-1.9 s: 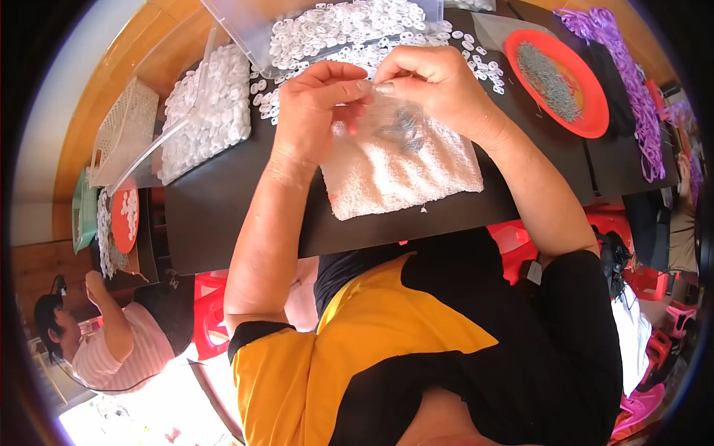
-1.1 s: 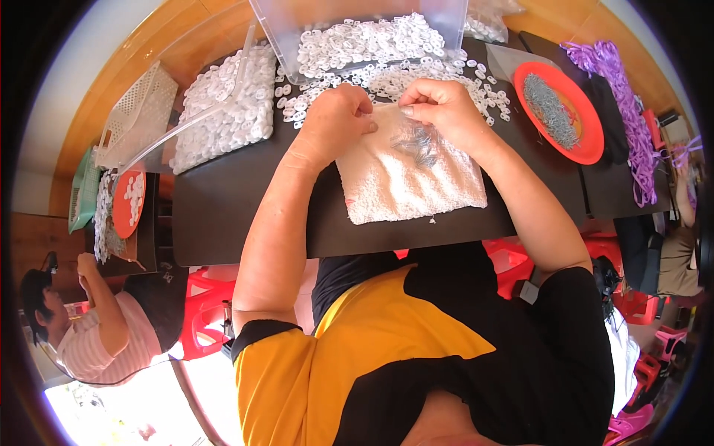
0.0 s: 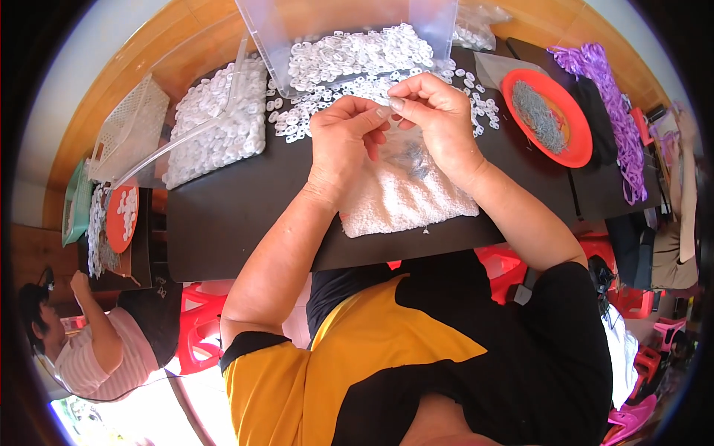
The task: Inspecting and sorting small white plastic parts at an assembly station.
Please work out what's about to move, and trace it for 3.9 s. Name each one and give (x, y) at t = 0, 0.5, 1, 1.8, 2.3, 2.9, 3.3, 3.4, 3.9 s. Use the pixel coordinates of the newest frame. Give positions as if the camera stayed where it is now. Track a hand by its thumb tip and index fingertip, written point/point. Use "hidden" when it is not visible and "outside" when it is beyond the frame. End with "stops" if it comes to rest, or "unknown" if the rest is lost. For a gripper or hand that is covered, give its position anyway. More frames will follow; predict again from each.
small white oval plastic part: (386, 103) (385, 104) (381, 111) (380, 113) (381, 114) stops
right hand: (397, 100)/(394, 98) (399, 101)/(394, 99) (400, 113)/(394, 109) (397, 114)/(391, 111) (400, 115)/(393, 112) (391, 121)/(385, 121) (400, 120)/(391, 113) (399, 122)/(392, 115) (400, 122)/(392, 119)

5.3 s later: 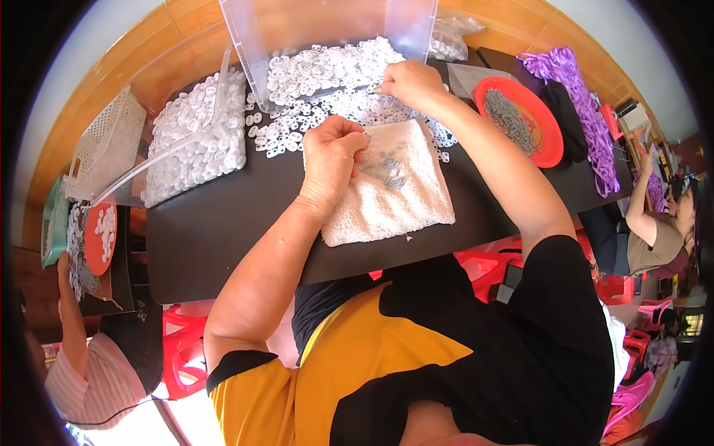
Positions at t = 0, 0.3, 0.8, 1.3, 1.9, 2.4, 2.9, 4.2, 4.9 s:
small white oval plastic part: hidden hidden (371, 91) (371, 91) hidden hidden (379, 119) (373, 124) (377, 125)
left hand: (364, 139)/(364, 138) (364, 137)/(363, 136) (365, 135)/(364, 135) (363, 134)/(363, 133) (355, 126)/(355, 125) (356, 124)/(354, 124) (362, 126)/(358, 126) (369, 134)/(362, 125) (367, 129)/(365, 127)
right hand: (392, 86)/(390, 86) (390, 85)/(386, 84) (384, 88)/(371, 84) (387, 92)/(373, 89) (404, 126)/(394, 123) (384, 129)/(388, 127) (383, 120)/(377, 115) (385, 122)/(379, 118) (382, 126)/(378, 122)

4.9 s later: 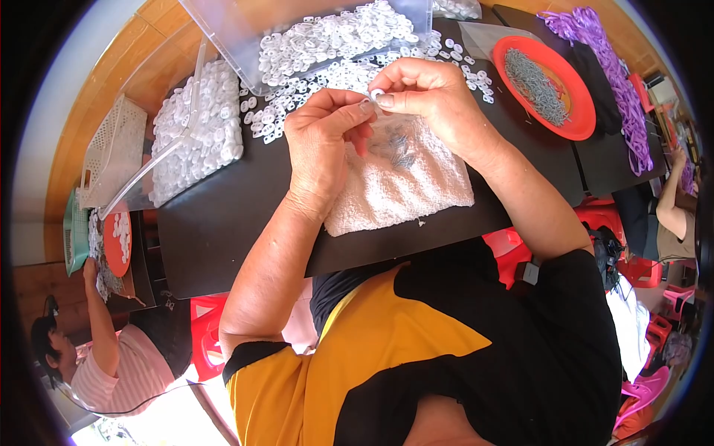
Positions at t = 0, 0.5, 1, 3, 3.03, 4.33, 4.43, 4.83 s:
small white oval plastic part: (377, 97) (394, 107) (394, 107) (373, 97) (373, 99) (375, 107) stops
left hand: (365, 104)/(363, 102) (350, 101)/(349, 101) (354, 102)/(351, 101) (370, 109)/(361, 92) (370, 110)/(360, 93) (384, 121)/(375, 99) stops
right hand: (382, 98)/(377, 94) (402, 101)/(393, 100) (405, 108)/(406, 108) (383, 94)/(375, 88) (382, 95)/(373, 90) (381, 102)/(385, 114) stops

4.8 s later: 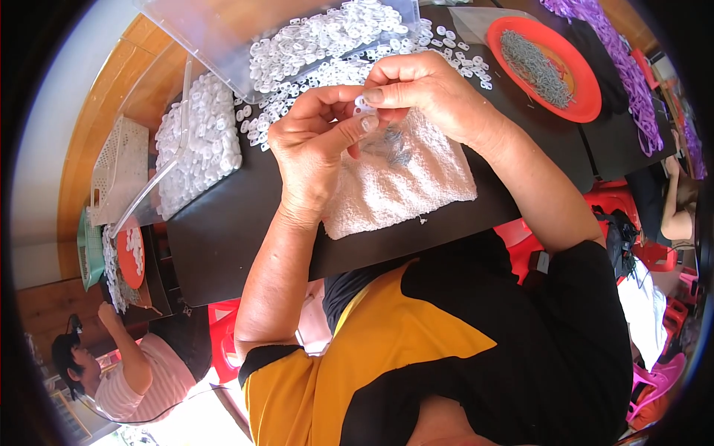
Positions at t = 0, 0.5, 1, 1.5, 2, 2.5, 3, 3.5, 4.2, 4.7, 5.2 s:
small white oval plastic part: (363, 104) (363, 107) (363, 102) (363, 104) (362, 105) (362, 102) (362, 116) (361, 122) (356, 116) (357, 102) (366, 108)
left hand: (370, 117)/(359, 95) (364, 116)/(355, 96) (375, 117)/(357, 93) (371, 118)/(356, 94) (374, 119)/(359, 95) (372, 116)/(355, 100) (375, 124)/(360, 110) (380, 131)/(362, 113) (374, 127)/(357, 106) (351, 110)/(353, 110) (362, 112)/(365, 118)
right hand: (367, 98)/(372, 109) (366, 98)/(368, 109) (373, 90)/(372, 105) (369, 94)/(373, 110) (367, 91)/(367, 111) (369, 92)/(371, 111) (365, 105)/(370, 124) (367, 109)/(370, 130) (362, 109)/(367, 127) (367, 103)/(367, 108) (372, 105)/(372, 108)

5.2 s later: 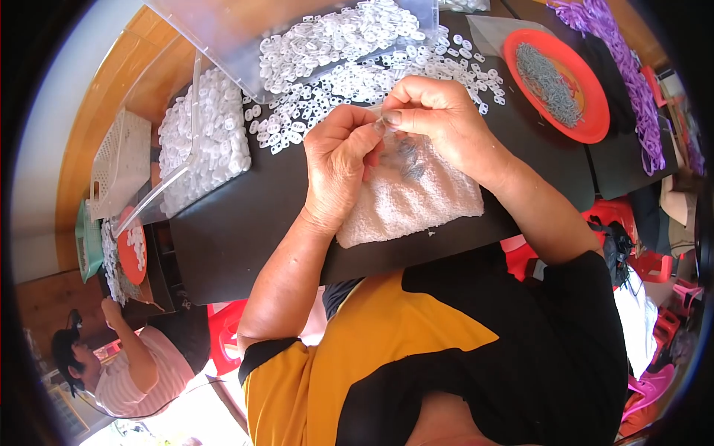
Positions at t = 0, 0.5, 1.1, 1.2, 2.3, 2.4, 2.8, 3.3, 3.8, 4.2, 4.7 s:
left hand: (378, 124)/(381, 130) (366, 118)/(371, 121) (372, 118)/(376, 122) (375, 117)/(377, 121) (373, 126)/(371, 130) (373, 125)/(371, 129) (373, 126)/(370, 131) (375, 124)/(373, 126) (367, 115)/(370, 119) (363, 115)/(364, 119) (363, 113)/(365, 115)
right hand: (389, 117)/(388, 120) (403, 106)/(401, 108) (402, 116)/(394, 112) (402, 117)/(395, 113) (395, 129)/(393, 121) (396, 128)/(394, 122) (392, 133)/(394, 123) (390, 126)/(389, 120) (407, 115)/(405, 113) (410, 112)/(410, 107) (407, 103)/(396, 94)

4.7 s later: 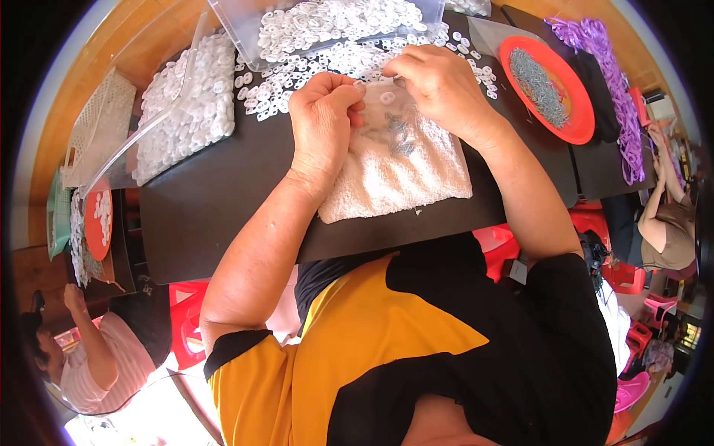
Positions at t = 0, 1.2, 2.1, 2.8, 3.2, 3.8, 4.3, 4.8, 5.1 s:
small white oval plastic part: (387, 97) (388, 61) (368, 81) (376, 76) (377, 78) (378, 87) (382, 91) (380, 98) (386, 109)
left hand: (360, 86)/(361, 90) (358, 77)/(358, 80) (364, 86)/(363, 88) (371, 85)/(365, 77) (373, 93)/(365, 75) (382, 100)/(372, 76) (399, 105)/(383, 80) (400, 113)/(382, 86) (413, 133)/(392, 97)
right hand: (403, 85)/(394, 74) (394, 56)/(386, 59) (379, 78)/(371, 79) (388, 76)/(382, 77) (387, 77)/(381, 79) (388, 78)/(382, 81) (389, 78)/(384, 91) (389, 87)/(397, 113) (391, 103)/(399, 124)

